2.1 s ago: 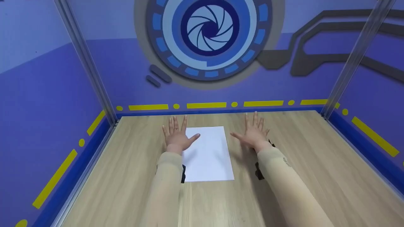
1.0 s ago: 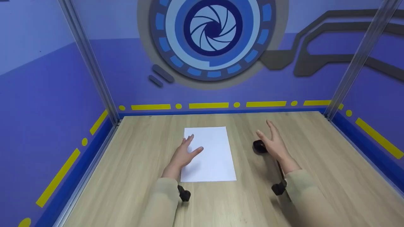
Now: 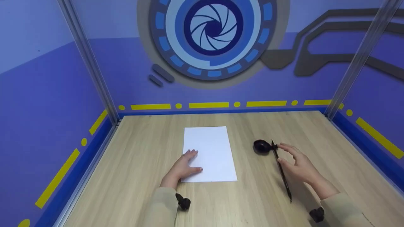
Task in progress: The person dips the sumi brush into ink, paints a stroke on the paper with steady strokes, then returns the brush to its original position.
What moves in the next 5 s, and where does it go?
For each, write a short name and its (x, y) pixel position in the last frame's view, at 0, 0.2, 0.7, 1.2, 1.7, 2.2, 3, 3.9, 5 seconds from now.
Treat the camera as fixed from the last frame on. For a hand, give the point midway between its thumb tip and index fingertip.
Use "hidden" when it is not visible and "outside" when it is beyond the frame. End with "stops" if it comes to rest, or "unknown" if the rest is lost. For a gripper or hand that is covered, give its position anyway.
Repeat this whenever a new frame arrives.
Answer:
dark wooden sumi brush: (282, 171) (282, 171) (282, 171) (282, 171) (282, 171) (281, 169) (284, 143) (302, 142) (296, 143)
right hand: (279, 154) (281, 160) (284, 168) (283, 170) (283, 174) (279, 171) (279, 142) (304, 140) (294, 143)

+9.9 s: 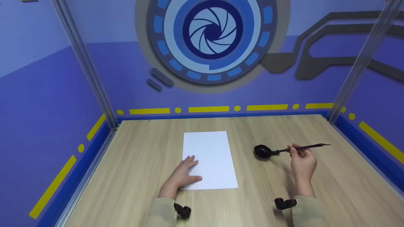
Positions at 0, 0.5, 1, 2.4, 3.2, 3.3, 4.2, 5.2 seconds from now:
dark wooden sumi brush: (295, 148) (300, 150) (299, 149) (300, 152) (304, 148) (304, 148) (304, 146) (263, 135)
right hand: (293, 147) (297, 149) (297, 148) (297, 150) (303, 148) (303, 147) (303, 146) (265, 134)

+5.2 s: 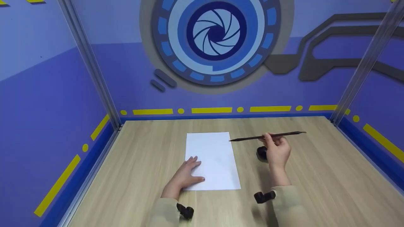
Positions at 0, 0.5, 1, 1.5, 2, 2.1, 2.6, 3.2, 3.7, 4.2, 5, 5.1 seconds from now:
dark wooden sumi brush: (266, 136) (241, 132) (225, 134) (217, 137) (214, 139) (214, 139) (214, 138) (218, 138) (221, 137) (226, 137) (233, 137) (234, 137)
right hand: (269, 135) (243, 131) (226, 133) (219, 137) (216, 138) (215, 139) (214, 139) (218, 139) (221, 139) (226, 138) (233, 138) (235, 138)

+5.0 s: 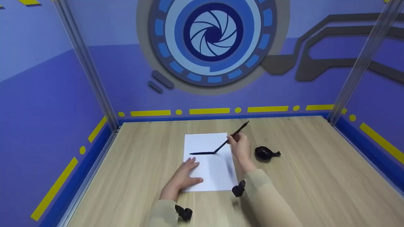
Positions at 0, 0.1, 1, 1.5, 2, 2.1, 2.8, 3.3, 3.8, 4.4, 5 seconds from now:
dark wooden sumi brush: (231, 137) (232, 137) (238, 136) (241, 136) (243, 136) (244, 135) (268, 119) (285, 124) (294, 134) (286, 154) (282, 169)
right hand: (231, 139) (232, 138) (238, 137) (241, 136) (243, 136) (245, 134) (269, 118) (285, 123) (289, 136) (285, 156) (282, 173)

